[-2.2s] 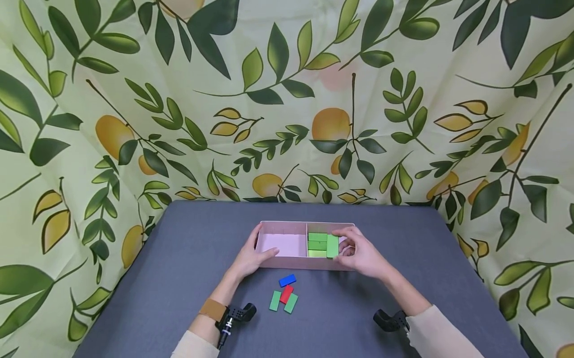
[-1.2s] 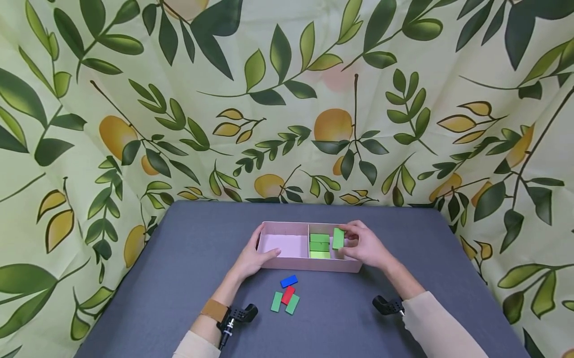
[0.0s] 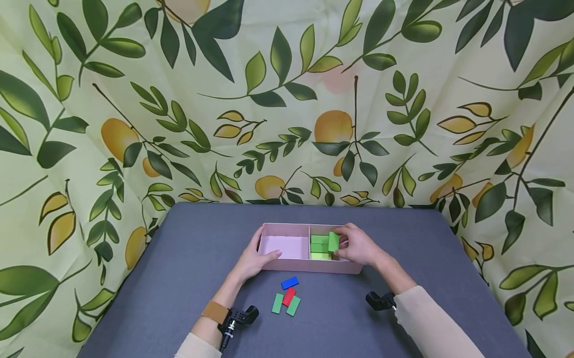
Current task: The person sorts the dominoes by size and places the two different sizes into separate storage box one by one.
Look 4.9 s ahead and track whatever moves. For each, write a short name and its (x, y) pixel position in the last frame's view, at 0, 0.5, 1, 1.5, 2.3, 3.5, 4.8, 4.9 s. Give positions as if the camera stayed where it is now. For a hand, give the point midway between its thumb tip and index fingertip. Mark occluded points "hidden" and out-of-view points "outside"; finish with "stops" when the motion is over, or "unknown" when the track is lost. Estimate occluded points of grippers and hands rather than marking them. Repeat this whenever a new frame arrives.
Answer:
right hand: (338, 244) (340, 245) (341, 247) (339, 250) (340, 246) (331, 256) (351, 243) (352, 244)

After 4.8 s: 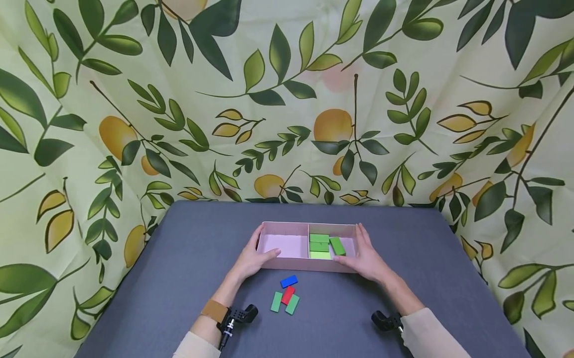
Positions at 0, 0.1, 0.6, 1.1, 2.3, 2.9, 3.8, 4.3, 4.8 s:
small red domino: (288, 294) (288, 294) (288, 294) (288, 294) (288, 294) (288, 294) (287, 295) (287, 288) (286, 274)
left hand: (273, 238) (272, 238) (272, 239) (264, 246) (288, 289) (292, 299) (292, 302) (291, 293) (290, 278)

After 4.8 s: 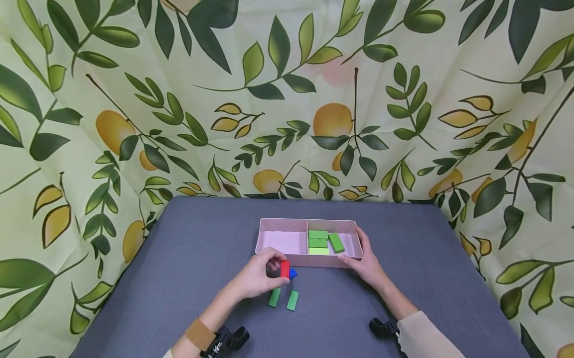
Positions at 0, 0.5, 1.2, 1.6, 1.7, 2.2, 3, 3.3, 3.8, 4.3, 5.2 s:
small red domino: (285, 270) (285, 250) (289, 236) (292, 231) (293, 231) (296, 232) (302, 237) stops
left hand: (289, 274) (289, 255) (293, 239) (297, 234) (297, 235) (301, 236) (305, 240) (305, 242) (303, 237) (299, 238) (290, 278)

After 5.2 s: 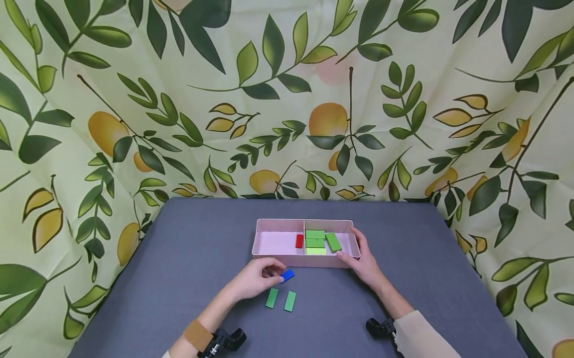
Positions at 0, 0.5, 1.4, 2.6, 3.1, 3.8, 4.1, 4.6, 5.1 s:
small green domino: (290, 301) (291, 301) (292, 295) (291, 240) (292, 234) (290, 237) (292, 241) (295, 242) (298, 243)
left hand: (287, 278) (294, 298) (296, 299) (295, 243) (294, 236) (293, 239) (295, 243) (299, 245) (301, 247)

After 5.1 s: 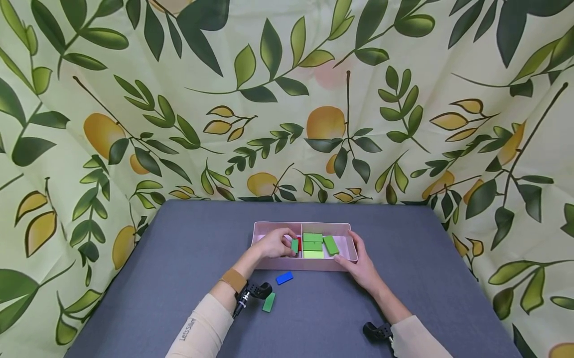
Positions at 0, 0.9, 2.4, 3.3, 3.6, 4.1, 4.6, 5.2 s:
small green domino: (269, 302) (269, 302) (269, 302) (269, 301) (269, 300) (270, 288) (273, 267) (277, 244)
left hand: (298, 249) (297, 253) (279, 265) (275, 304) (274, 304) (274, 291) (278, 270) (282, 247)

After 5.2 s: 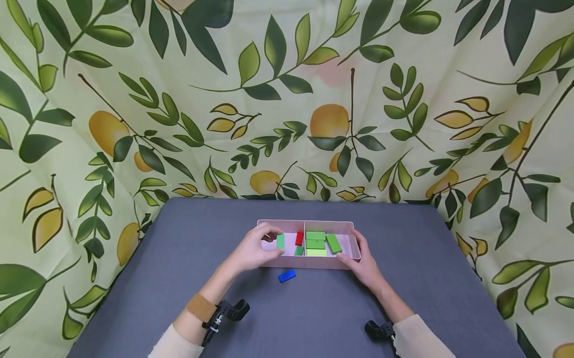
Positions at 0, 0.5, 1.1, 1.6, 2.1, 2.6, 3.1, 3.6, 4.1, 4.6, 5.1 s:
small green domino: (281, 242) (285, 234) (289, 232) (291, 234) (292, 238) stops
left hand: (285, 245) (289, 237) (293, 235) (295, 236) (296, 240) (297, 241) (297, 235) (292, 242) (290, 262) (288, 279) (289, 285)

